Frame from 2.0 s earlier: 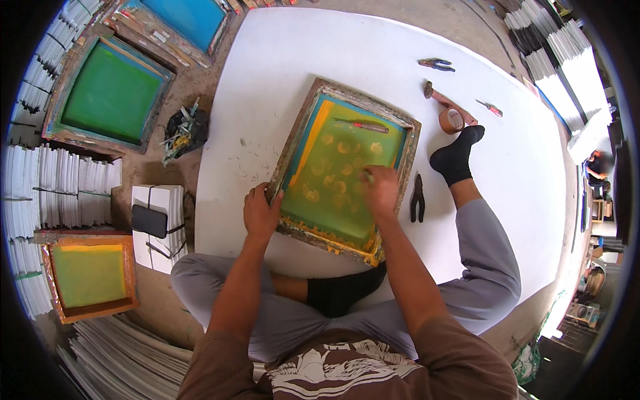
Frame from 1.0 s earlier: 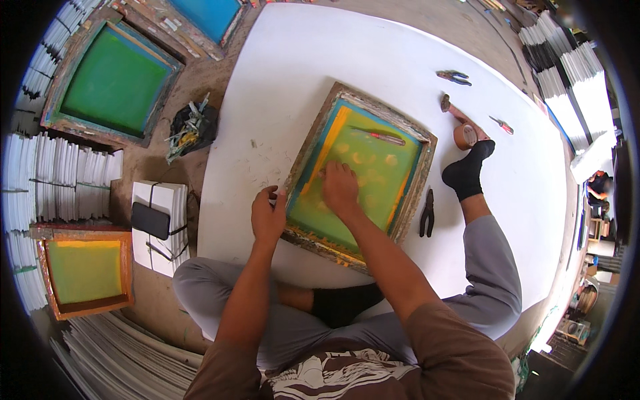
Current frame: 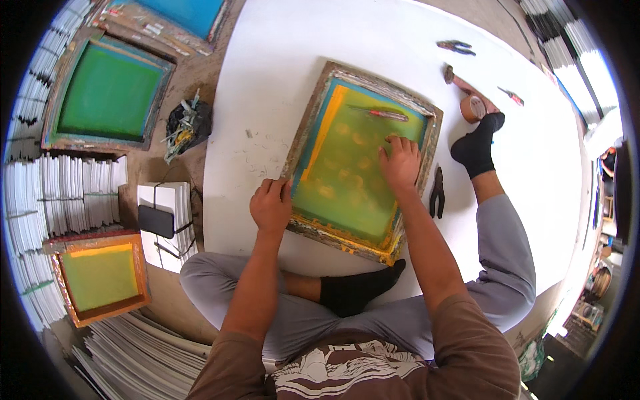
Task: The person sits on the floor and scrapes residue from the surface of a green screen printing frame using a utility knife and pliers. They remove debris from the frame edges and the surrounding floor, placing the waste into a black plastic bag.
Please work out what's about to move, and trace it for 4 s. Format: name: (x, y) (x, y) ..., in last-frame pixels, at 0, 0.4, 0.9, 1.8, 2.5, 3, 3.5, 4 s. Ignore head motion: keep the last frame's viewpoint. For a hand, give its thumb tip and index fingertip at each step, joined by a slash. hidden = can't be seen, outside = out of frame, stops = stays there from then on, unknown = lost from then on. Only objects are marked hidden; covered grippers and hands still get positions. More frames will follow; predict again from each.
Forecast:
wooden screen printing frame with yellow-green patterned mesh: (360, 165) (360, 165) (361, 165) (364, 160) (377, 163) stops
left hand: (290, 184)/(284, 182) (286, 171)/(279, 173) (285, 163)/(275, 161) (287, 176)/(285, 170) (305, 194)/(304, 189) (312, 191)/(312, 184) (316, 197)/(310, 191) (312, 202)/(308, 199)
right hand: (383, 150)/(390, 139) (382, 163)/(388, 155) (394, 157)/(403, 148) (416, 155)/(434, 137) (318, 189)/(326, 188) (327, 183)/(332, 182) (322, 192)/(327, 189) (316, 193)/(321, 190)

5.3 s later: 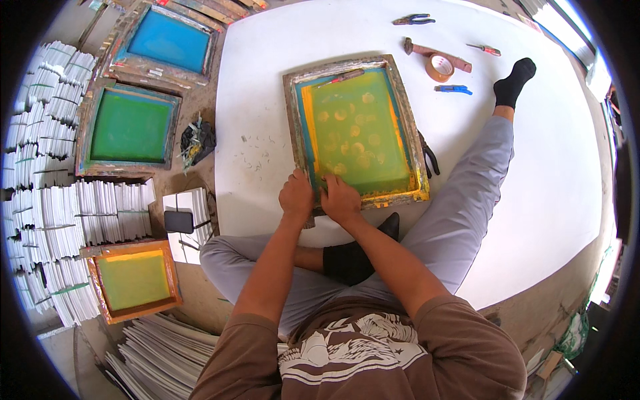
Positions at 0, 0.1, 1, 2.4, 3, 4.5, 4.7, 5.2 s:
left hand: (306, 177)/(299, 179) (306, 176)/(300, 179) (309, 179)/(300, 183) (272, 185)/(272, 189) (298, 168)/(290, 170) (281, 128)/(284, 135) (281, 118)/(286, 126) (280, 120)/(284, 131)
right hand: (323, 188)/(327, 179) (324, 188)/(328, 179) (323, 191)/(326, 181) (323, 188)/(329, 185) (325, 190)/(332, 187) (293, 185)/(297, 166) (284, 180)/(291, 155) (284, 171)/(287, 144)

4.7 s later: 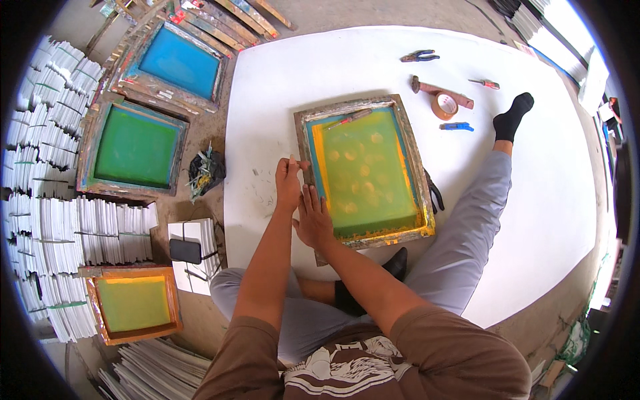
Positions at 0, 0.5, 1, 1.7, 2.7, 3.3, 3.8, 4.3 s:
thin pale green tape strip: hidden hidden hidden hidden (303, 129) (276, 60) (267, 105) (262, 142)
left hand: (293, 157)/(298, 165) (292, 159)/(296, 170) (261, 127)/(254, 136) (309, 145)/(301, 150) (309, 130)/(296, 145) (266, 39)/(266, 53) (298, 145)/(287, 140) (298, 137)/(299, 135)

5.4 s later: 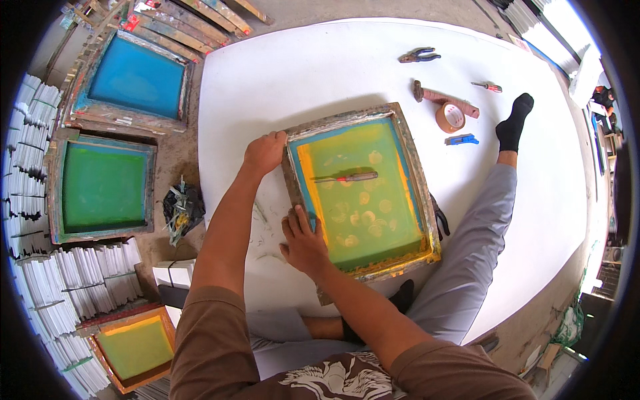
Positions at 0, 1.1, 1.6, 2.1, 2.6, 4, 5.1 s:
left hand: (283, 142)/(277, 141) (178, 198)/(173, 209) (265, 193)/(254, 195) (282, 240)/(272, 231) (308, 259)/(301, 248) (309, 254)/(302, 243) (310, 253)/(303, 242)
right hand: (284, 245)/(287, 219) (289, 241)/(292, 215) (285, 241)/(290, 216) (284, 236)/(286, 214) (328, 242)/(332, 235) (318, 243)/(323, 239) (319, 246)/(324, 242)

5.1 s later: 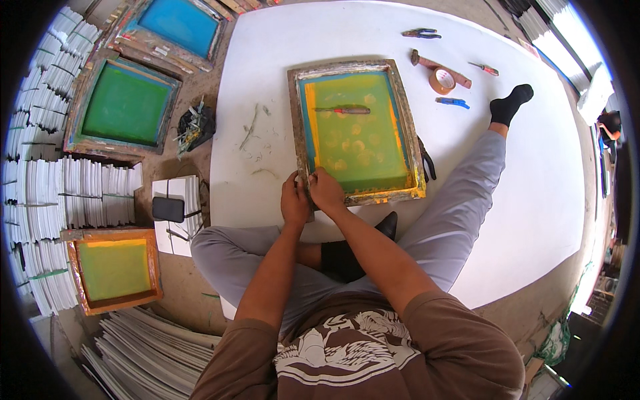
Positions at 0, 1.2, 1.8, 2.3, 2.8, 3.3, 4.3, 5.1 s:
yellow-brown used tape strip: hidden hidden hidden hidden hidden (321, 182) (336, 149) (314, 150)
left hand: (300, 181)/(296, 172) (300, 180)/(296, 172) (299, 180)/(295, 173) (297, 182)/(294, 173) (299, 180)/(295, 171) (299, 180)/(295, 171) (296, 180)/(292, 172) (305, 170)/(289, 152)
right hand: (311, 176)/(316, 176) (312, 182)/(320, 182) (313, 184)/(318, 184) (311, 187)/(318, 187) (314, 191)/(319, 191) (322, 186)/(327, 183) (344, 159)/(348, 159) (317, 146)/(318, 149)

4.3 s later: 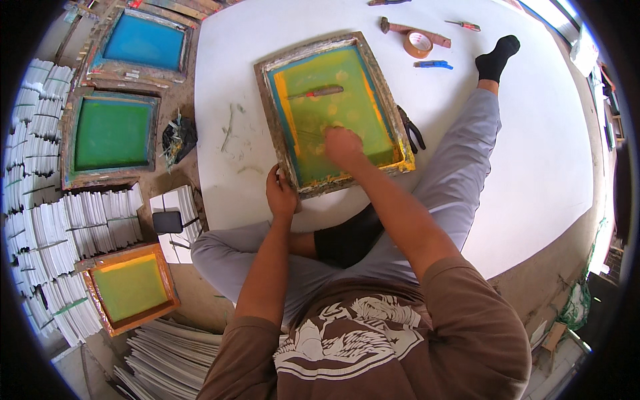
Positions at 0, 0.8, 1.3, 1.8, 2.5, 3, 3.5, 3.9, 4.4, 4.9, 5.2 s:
wooden screen printing frame with yellow-green patterned mesh: (334, 113) (331, 113) (325, 112) (334, 118) (338, 114) (338, 114) (338, 114) (340, 107) (360, 91) (354, 84) (354, 84)
yellow-brown used tape strip: (316, 134) (293, 139) (342, 89) (425, 46) (296, 161) (274, 163) (260, 179) (263, 178) (265, 171) (254, 156) (255, 154)
left hand: (281, 173)/(277, 165) (289, 160)/(270, 146) (287, 162)/(269, 147) (291, 164)/(274, 146) (298, 162)/(302, 159) (264, 170)/(267, 165) (254, 159)/(256, 169) (261, 169)/(255, 172) (265, 178)/(257, 174) (245, 152)/(244, 158) (244, 149)/(228, 146)
right hand: (326, 143)/(331, 142) (295, 135)/(298, 137) (344, 81)/(343, 85) (433, 40)/(424, 38) (288, 146)/(295, 147) (278, 163)/(282, 157) (256, 178)/(259, 165) (288, 158)/(281, 138) (320, 132)/(312, 117) (273, 118)/(276, 94) (272, 82)/(277, 61)

